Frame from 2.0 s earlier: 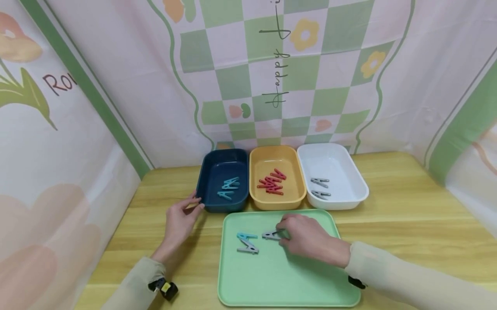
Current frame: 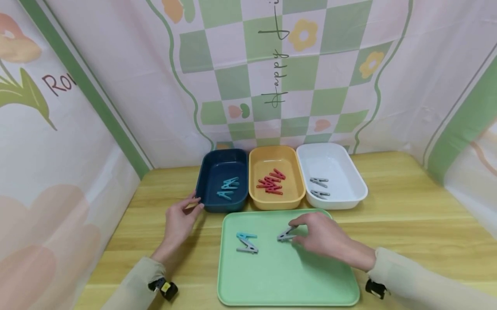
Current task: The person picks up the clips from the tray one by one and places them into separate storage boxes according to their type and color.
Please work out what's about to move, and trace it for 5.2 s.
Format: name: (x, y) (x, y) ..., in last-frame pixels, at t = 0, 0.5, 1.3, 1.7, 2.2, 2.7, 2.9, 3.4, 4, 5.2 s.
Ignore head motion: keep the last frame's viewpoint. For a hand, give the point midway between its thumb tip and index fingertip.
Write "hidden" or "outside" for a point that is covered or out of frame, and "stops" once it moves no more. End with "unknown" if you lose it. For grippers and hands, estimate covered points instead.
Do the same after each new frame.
gray plastic clothespin: (286, 236) (288, 231) (295, 210) (303, 191) (313, 174) (317, 165) (317, 164) (318, 167) (318, 166) (318, 175)
right hand: (302, 234) (304, 229) (312, 209) (321, 190) (330, 172) (334, 163) (333, 161) (333, 165) stops

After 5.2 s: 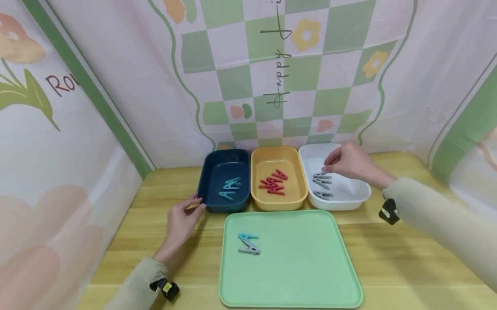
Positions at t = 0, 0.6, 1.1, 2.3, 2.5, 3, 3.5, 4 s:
right hand: (334, 169) (330, 193) (329, 219) (296, 238) (289, 237) (275, 236) (266, 237) (265, 237)

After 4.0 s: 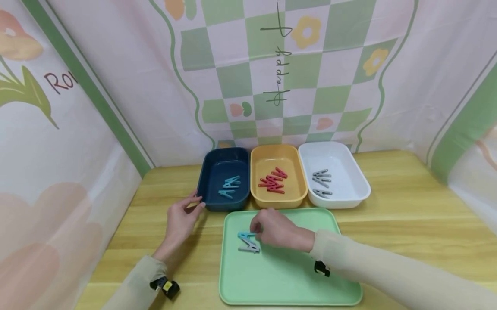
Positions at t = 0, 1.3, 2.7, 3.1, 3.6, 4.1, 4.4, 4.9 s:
turquoise plastic clothespin: (246, 235) (274, 237) (287, 239) (291, 238) (294, 237) stops
right hand: (265, 235) (290, 239) (306, 240) (309, 237) (311, 236) (312, 238) (311, 238) (311, 234)

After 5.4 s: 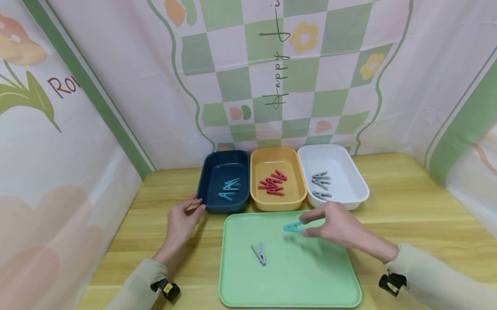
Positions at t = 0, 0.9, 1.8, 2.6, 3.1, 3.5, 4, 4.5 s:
turquoise plastic clothespin: (293, 227) (286, 204) (265, 187) (243, 182) (235, 180) (231, 177) (226, 178) (221, 183)
right hand: (311, 228) (304, 204) (282, 187) (261, 181) (250, 178) (245, 175) (240, 176) (233, 180)

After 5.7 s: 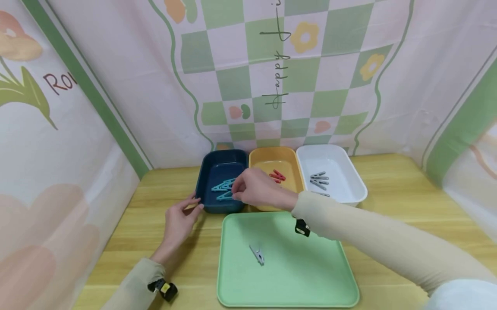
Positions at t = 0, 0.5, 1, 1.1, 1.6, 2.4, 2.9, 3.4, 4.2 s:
gray plastic clothespin: (259, 256) (259, 256) (259, 256) (259, 256) (259, 256) (259, 256) (259, 256) (259, 259) (268, 251)

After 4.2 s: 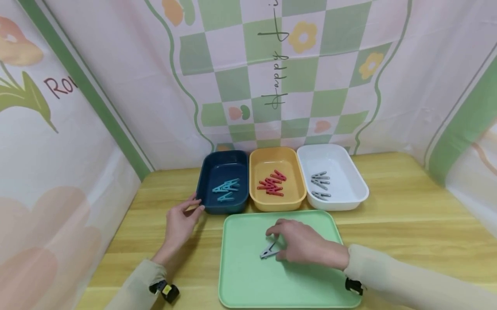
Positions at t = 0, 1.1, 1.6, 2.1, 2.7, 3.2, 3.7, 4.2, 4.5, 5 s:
gray plastic clothespin: (269, 252) (281, 251) (285, 251) (289, 252) (291, 253) (292, 252) (292, 241) (298, 221) (304, 204) (317, 182)
right hand: (283, 249) (299, 253) (304, 252) (310, 254) (308, 253) (308, 254) (310, 243) (317, 222) (323, 207) (336, 182)

